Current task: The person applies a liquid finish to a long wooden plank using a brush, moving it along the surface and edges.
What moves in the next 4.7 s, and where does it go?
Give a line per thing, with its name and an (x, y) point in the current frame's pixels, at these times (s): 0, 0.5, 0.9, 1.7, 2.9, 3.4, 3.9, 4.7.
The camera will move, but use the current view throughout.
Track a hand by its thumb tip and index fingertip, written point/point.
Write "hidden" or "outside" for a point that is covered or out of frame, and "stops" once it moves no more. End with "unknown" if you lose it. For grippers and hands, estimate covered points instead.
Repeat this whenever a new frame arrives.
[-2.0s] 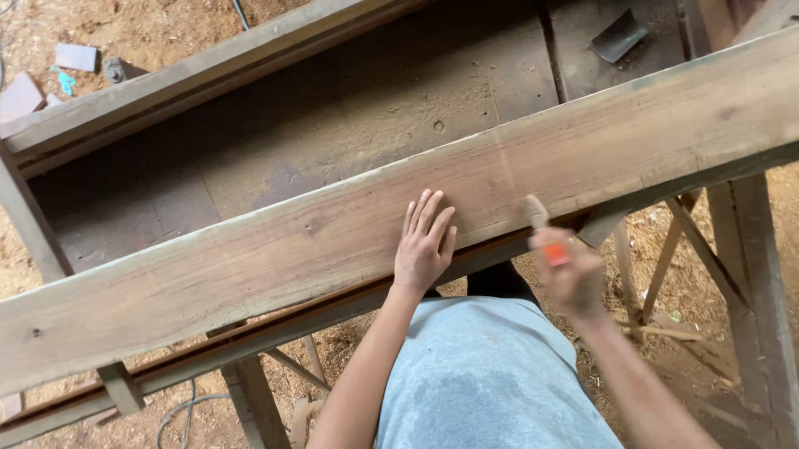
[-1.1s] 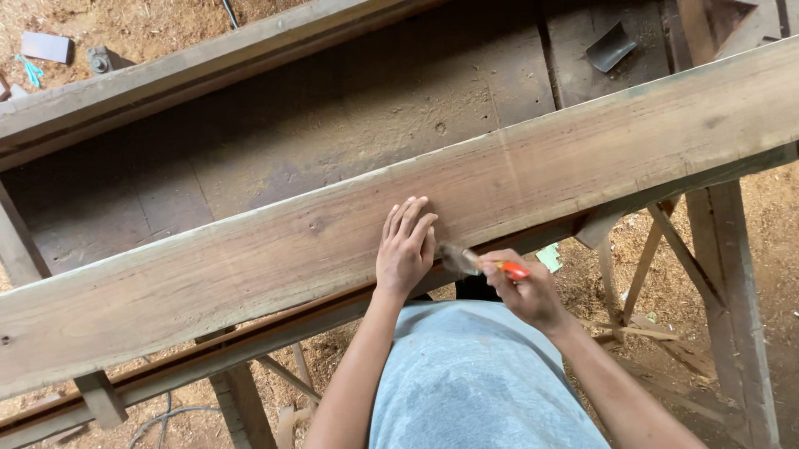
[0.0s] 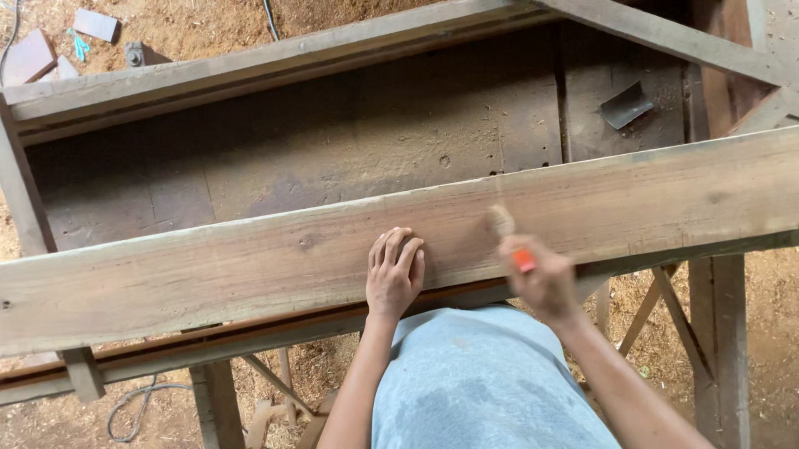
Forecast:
paintbrush with orange-tipped handle: (511, 238) (514, 214) (544, 192) (477, 224) (442, 272) (452, 291) (432, 327) (420, 305)
left hand: (419, 253)/(418, 243) (419, 253)/(420, 241) (413, 255)/(412, 238) (409, 252)/(401, 228) (385, 258)/(386, 245) (361, 282)/(366, 273) (355, 287)/(361, 281) (326, 274)/(330, 269)
right hand: (515, 245)/(509, 243) (526, 214)/(522, 208) (524, 202)/(523, 203) (469, 238)/(467, 222) (452, 277)/(448, 264) (442, 298)/(442, 299) (445, 334)/(445, 324) (423, 302)/(421, 298)

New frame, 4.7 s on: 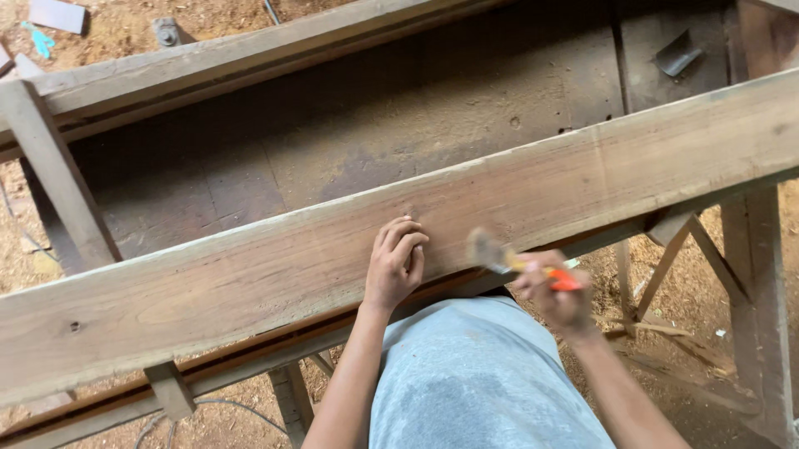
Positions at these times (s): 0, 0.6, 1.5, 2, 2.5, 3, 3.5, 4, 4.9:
paintbrush with orange-tipped handle: (521, 264) (472, 254) (482, 180) (496, 164) (444, 245) (393, 288) (424, 278) (472, 277) (436, 306)
left hand: (416, 246)/(422, 240) (400, 248)/(399, 233) (393, 232)/(385, 216) (370, 245)/(364, 231) (323, 270)/(322, 258) (315, 271)/(314, 261) (317, 272)/(317, 262) (316, 272)/(316, 261) (393, 276)/(395, 251)
right hand: (527, 259)/(516, 258) (471, 262)/(476, 266) (486, 172)/(480, 177) (505, 156)/(497, 164) (450, 234)/(443, 242) (406, 280)/(399, 281) (432, 277)/(426, 279) (476, 272)/(474, 275) (455, 309)/(449, 303)

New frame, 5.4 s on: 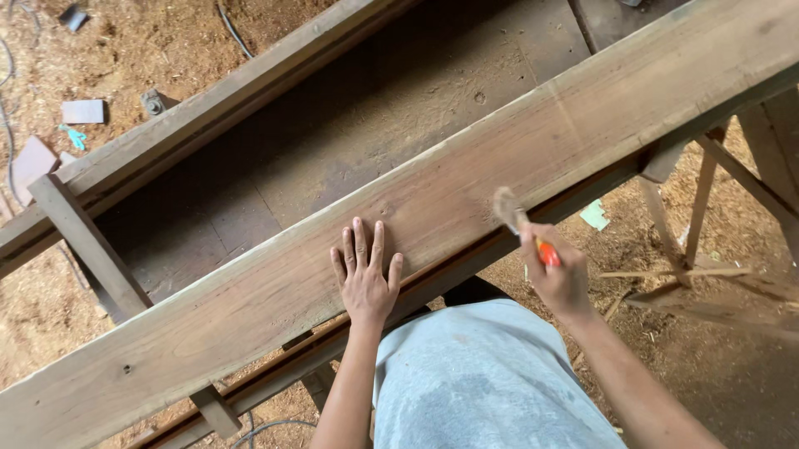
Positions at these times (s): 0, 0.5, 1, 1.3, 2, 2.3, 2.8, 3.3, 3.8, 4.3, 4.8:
paintbrush with orange-tipped handle: (524, 228) (475, 254) (540, 182) (524, 182) (543, 203) (542, 207) (488, 219) (414, 285) (393, 260) (373, 291) (415, 247)
left hand: (399, 256)/(377, 223) (411, 240)/(387, 208) (416, 239)/(390, 208) (415, 237)/(388, 208) (415, 236)/(388, 206) (412, 235)/(388, 206) (400, 252)/(390, 226) (335, 292)/(322, 274) (326, 293)/(319, 277) (311, 272)/(297, 260) (326, 240)/(294, 225)
right hand: (505, 249)/(502, 255) (487, 242)/(481, 242) (527, 206)/(511, 201) (514, 206)/(509, 204) (545, 210)/(538, 213) (541, 209)/(533, 210) (491, 232)/(484, 228) (422, 285)/(420, 277) (391, 277)/(390, 265) (378, 304)/(374, 295) (430, 225)/(424, 233)

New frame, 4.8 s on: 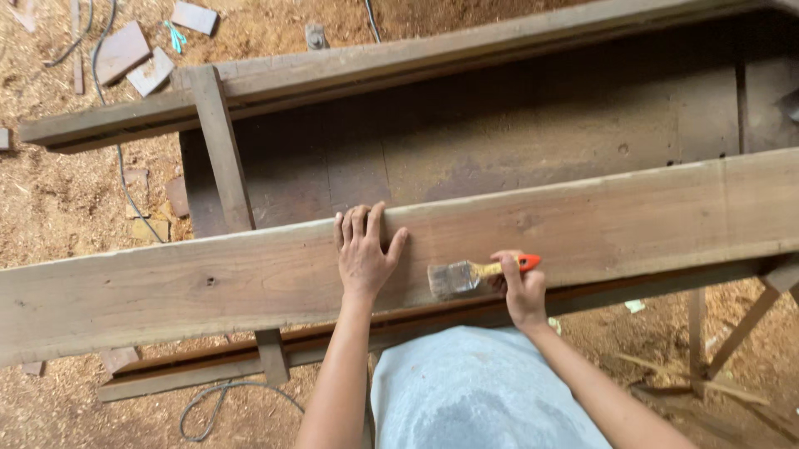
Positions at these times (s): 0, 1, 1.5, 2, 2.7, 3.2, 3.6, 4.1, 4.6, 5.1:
paintbrush with orange-tipped handle: (481, 272) (485, 281) (455, 296) (463, 284) (455, 300) (499, 300) (494, 296) (534, 272) (497, 287) (479, 275)
long wooden plank: (493, 243) (481, 254) (477, 261) (497, 254) (500, 268) (520, 270) (526, 265) (526, 252) (517, 263) (523, 265)
left hand: (403, 232)/(378, 206) (388, 208)/(371, 211) (360, 192)/(351, 217) (394, 205)/(377, 220) (436, 230)/(415, 224) (479, 227)/(454, 226) (449, 213)/(429, 230) (476, 196)/(467, 211) (420, 203)/(413, 227) (449, 207)/(440, 219)
right hand: (507, 258)/(493, 261) (507, 262)/(501, 247) (471, 271)/(465, 258) (468, 269)/(455, 259) (448, 271)/(447, 255) (499, 267)/(494, 250) (492, 263)/(486, 242) (534, 245)/(525, 226) (497, 253)/(490, 232) (477, 247)/(470, 227)

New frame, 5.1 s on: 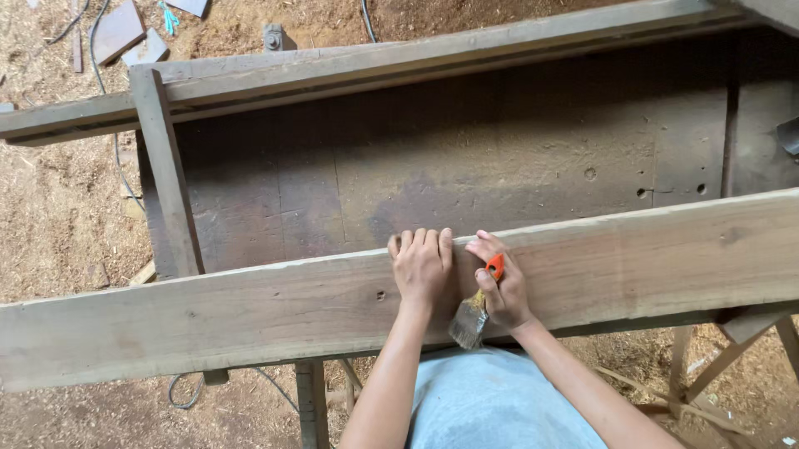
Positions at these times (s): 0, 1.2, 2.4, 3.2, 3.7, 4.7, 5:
paintbrush with orange-tipped handle: (478, 301) (522, 294) (518, 294) (504, 276) (504, 279) (584, 259) (536, 280)
long wooden plank: (524, 283) (492, 279) (530, 285) (474, 277) (465, 279) (495, 272) (495, 272)
left hand: (447, 230)/(438, 240) (432, 218)/(426, 238) (453, 222)/(439, 248) (420, 261)/(407, 231) (434, 266)/(424, 239) (444, 265)/(445, 245) (455, 270)/(455, 247)
right hand: (476, 272)/(469, 250) (531, 263)/(518, 243) (526, 268)/(505, 248) (512, 248)/(501, 227) (527, 253)/(512, 249) (577, 267)/(583, 256) (551, 288)/(546, 277)

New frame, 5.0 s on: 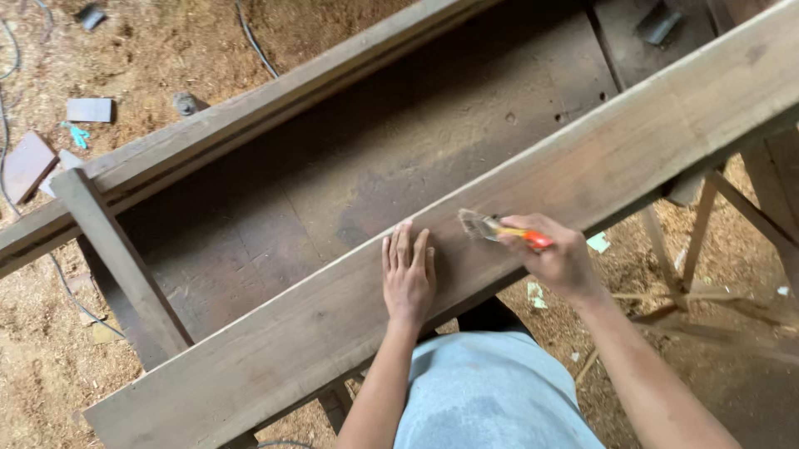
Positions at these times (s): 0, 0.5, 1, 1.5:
paintbrush with orange-tipped handle: (504, 231) (516, 212) (587, 168) (545, 227)
right hand: (519, 233)/(513, 224) (519, 221)/(517, 216) (583, 176)/(576, 178) (547, 241)/(547, 251)

